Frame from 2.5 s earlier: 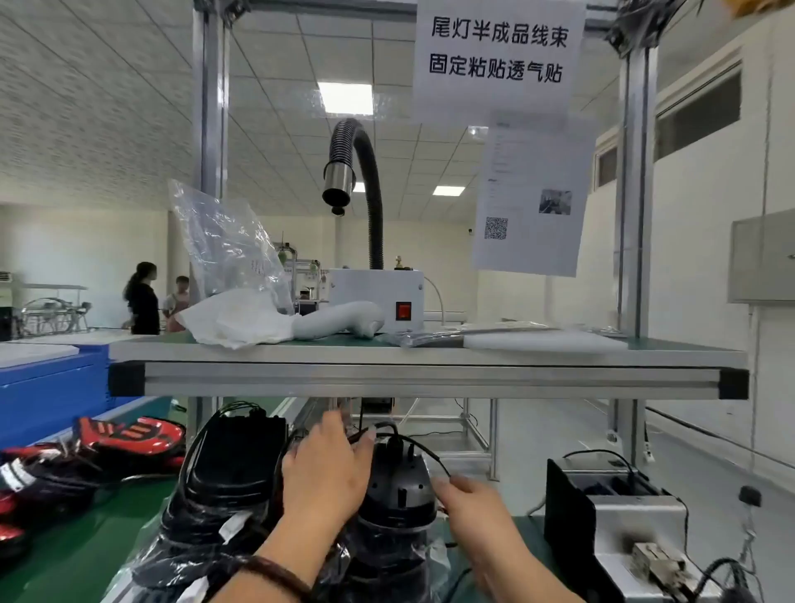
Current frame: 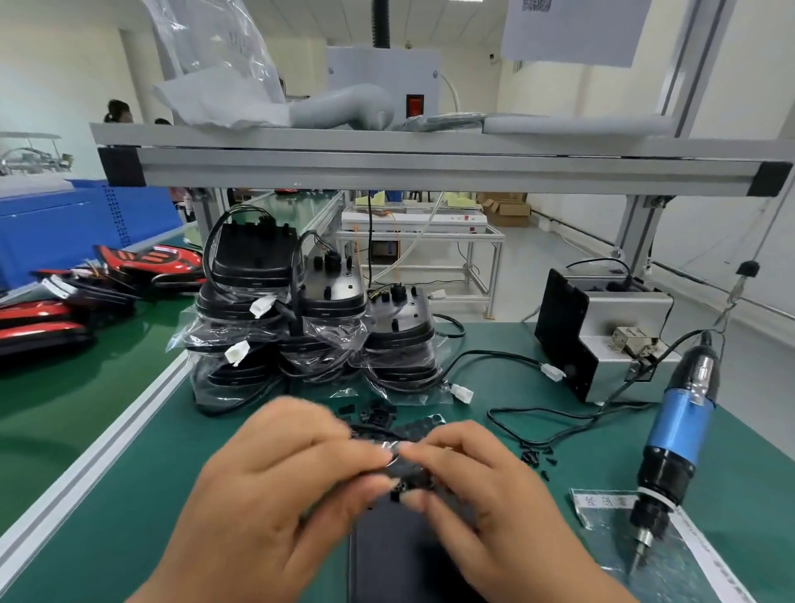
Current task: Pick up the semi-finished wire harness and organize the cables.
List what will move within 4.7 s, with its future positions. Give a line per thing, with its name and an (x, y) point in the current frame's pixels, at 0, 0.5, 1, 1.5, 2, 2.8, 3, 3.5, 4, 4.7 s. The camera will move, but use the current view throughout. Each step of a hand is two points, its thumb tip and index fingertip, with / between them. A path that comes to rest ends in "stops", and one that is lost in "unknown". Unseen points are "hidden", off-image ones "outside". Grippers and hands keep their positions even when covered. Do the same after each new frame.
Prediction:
black tail light housing with cable: hidden (436, 535) (436, 532) (415, 528) (411, 517) (414, 522) (414, 529) (417, 531) (418, 536) (424, 554)

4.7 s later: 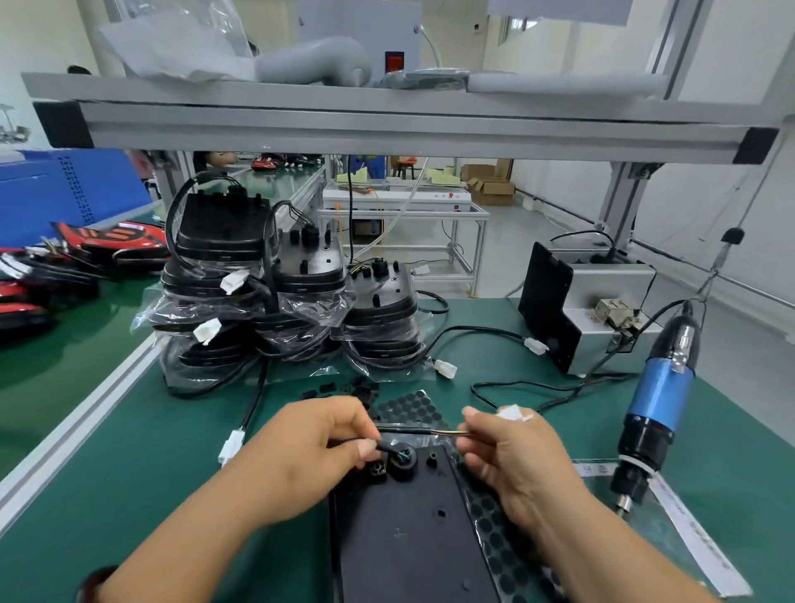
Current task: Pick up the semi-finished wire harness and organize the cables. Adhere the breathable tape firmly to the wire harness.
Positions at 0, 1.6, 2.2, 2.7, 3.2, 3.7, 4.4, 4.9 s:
black tail light housing with cable: (407, 528) hidden (407, 499) (401, 507) (398, 501) (404, 534) stops
sheet of round black stickers: (484, 510) hidden (487, 546) stops
small black cable clip: hidden hidden hidden (401, 381) (386, 387) (381, 438) stops

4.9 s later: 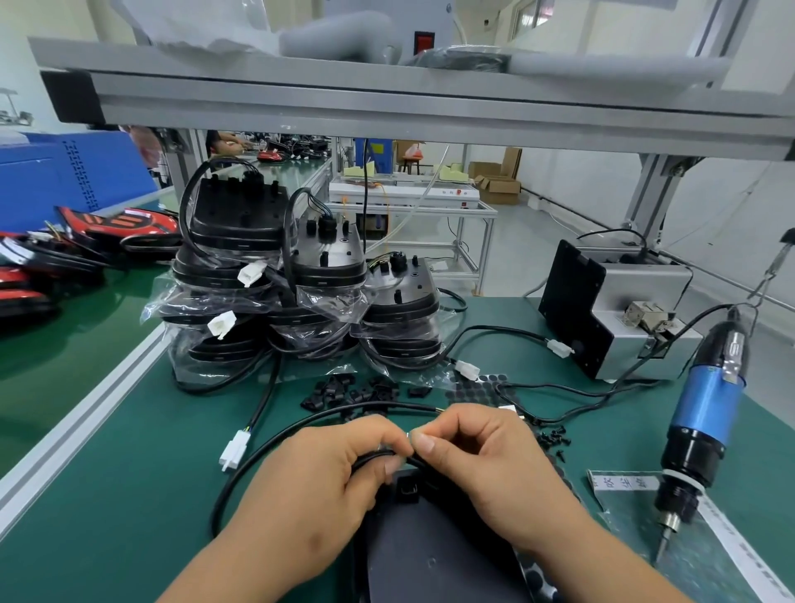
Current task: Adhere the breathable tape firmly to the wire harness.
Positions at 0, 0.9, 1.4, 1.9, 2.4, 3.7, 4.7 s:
left hand: (401, 460)/(413, 447) (403, 460)/(409, 471) (411, 458)/(410, 469) (403, 466)/(408, 441) (406, 466)/(413, 446) (421, 469)/(426, 450) (398, 464)/(400, 449)
right hand: (411, 440)/(413, 451) (411, 461)/(403, 426) (406, 447)/(393, 419) (407, 447)/(398, 427) (400, 457)/(402, 404) (411, 456)/(411, 453) (398, 442)/(404, 452)

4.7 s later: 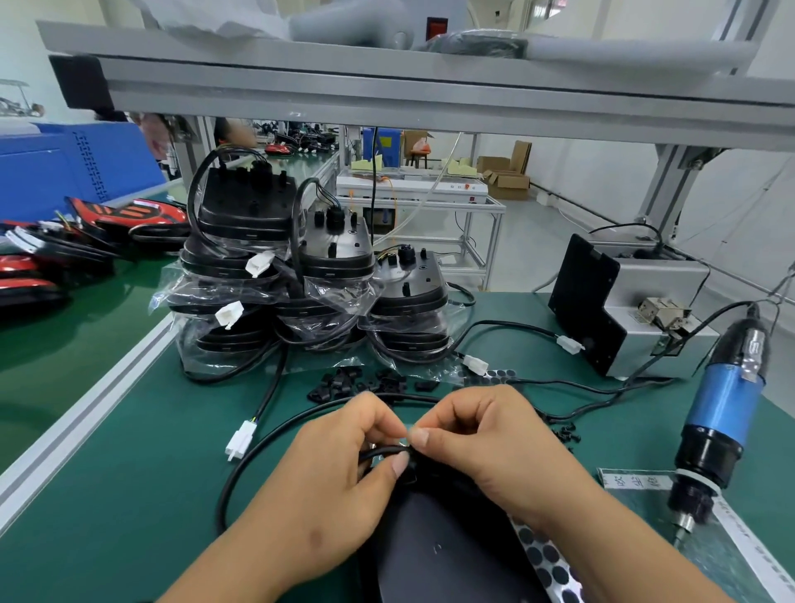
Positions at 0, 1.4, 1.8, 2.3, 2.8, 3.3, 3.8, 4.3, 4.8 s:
black tail light housing with cable: (445, 547) (450, 538) (444, 542) (444, 541) (444, 539) (445, 542) (441, 555) (443, 556) (428, 557)
small black cable clip: (409, 450) (409, 466) (404, 466) (404, 467) (403, 467) (404, 467) hidden hidden hidden
small black screw: hidden hidden hidden hidden (523, 412) (497, 408) (399, 458) stops
left hand: (405, 457)/(408, 442) (408, 447)/(428, 443) (399, 442)/(421, 440) (399, 441)/(421, 437) (399, 443)/(421, 441) (399, 444)/(421, 434) (393, 462)/(419, 446) (394, 455)/(419, 451) (390, 444)/(413, 443)
right hand: (406, 435)/(411, 446) (551, 404)/(546, 410) (561, 416)/(558, 415) (559, 405)/(563, 417) (523, 409)/(516, 422) (496, 413)/(507, 423) (398, 462)/(399, 468) (388, 461)/(397, 457) (398, 465)/(391, 456)

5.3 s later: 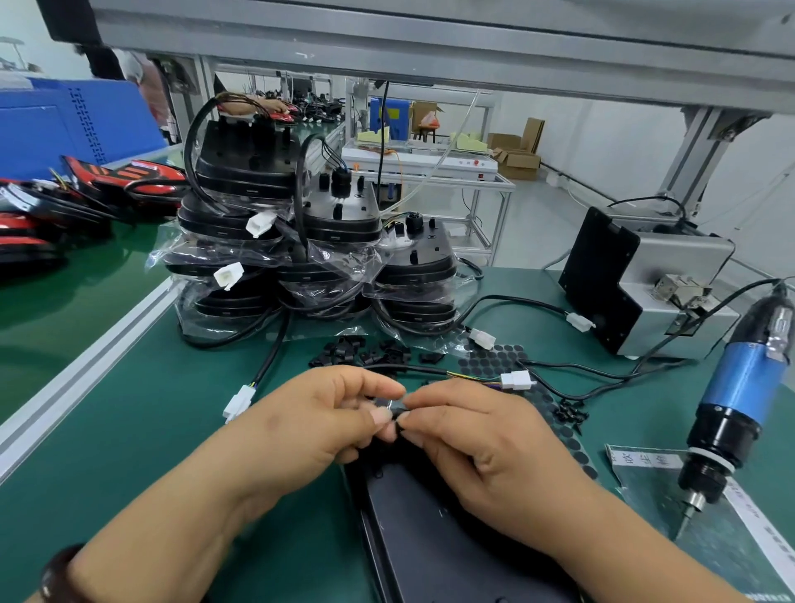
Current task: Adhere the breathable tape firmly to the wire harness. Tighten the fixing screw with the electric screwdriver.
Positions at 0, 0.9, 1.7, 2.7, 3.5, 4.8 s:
black tail light housing with cable: (447, 528) (460, 544) (445, 537) (448, 509) (451, 523) (450, 522)
blue and black electric screwdriver: (743, 383) (743, 383) (743, 383) outside (528, 258) (438, 249)
small black cable clip: hidden (389, 436) hidden (408, 432) stops
small black screw: (397, 423) (400, 428) hidden hidden (410, 431) (414, 441)
left hand: (392, 414)/(407, 395) (414, 462)/(411, 409) (421, 466)/(426, 436) (424, 455)/(423, 419) (427, 452)/(430, 416) (426, 450)/(434, 421)
right hand: (407, 422)/(394, 416) (409, 427)/(404, 433) (424, 448)/(409, 453) outside/(738, 346) (517, 219)/(504, 203) (409, 215)/(411, 179)

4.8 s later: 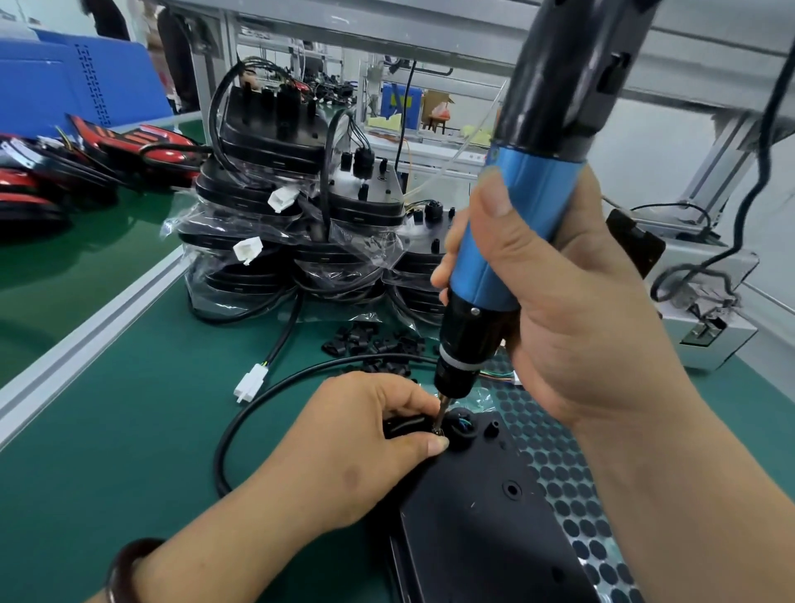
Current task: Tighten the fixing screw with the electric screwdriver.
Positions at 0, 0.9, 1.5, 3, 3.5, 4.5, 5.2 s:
blue and black electric screwdriver: (515, 230) (508, 219) (518, 227) (544, 231) (536, 233) (553, 226) (535, 233)
right hand: (478, 192)/(478, 155) (452, 180)/(483, 156) (464, 179)/(484, 153) (517, 162)/(526, 172) (512, 163)/(515, 152) (532, 161)/(524, 158) (503, 165)/(507, 155)

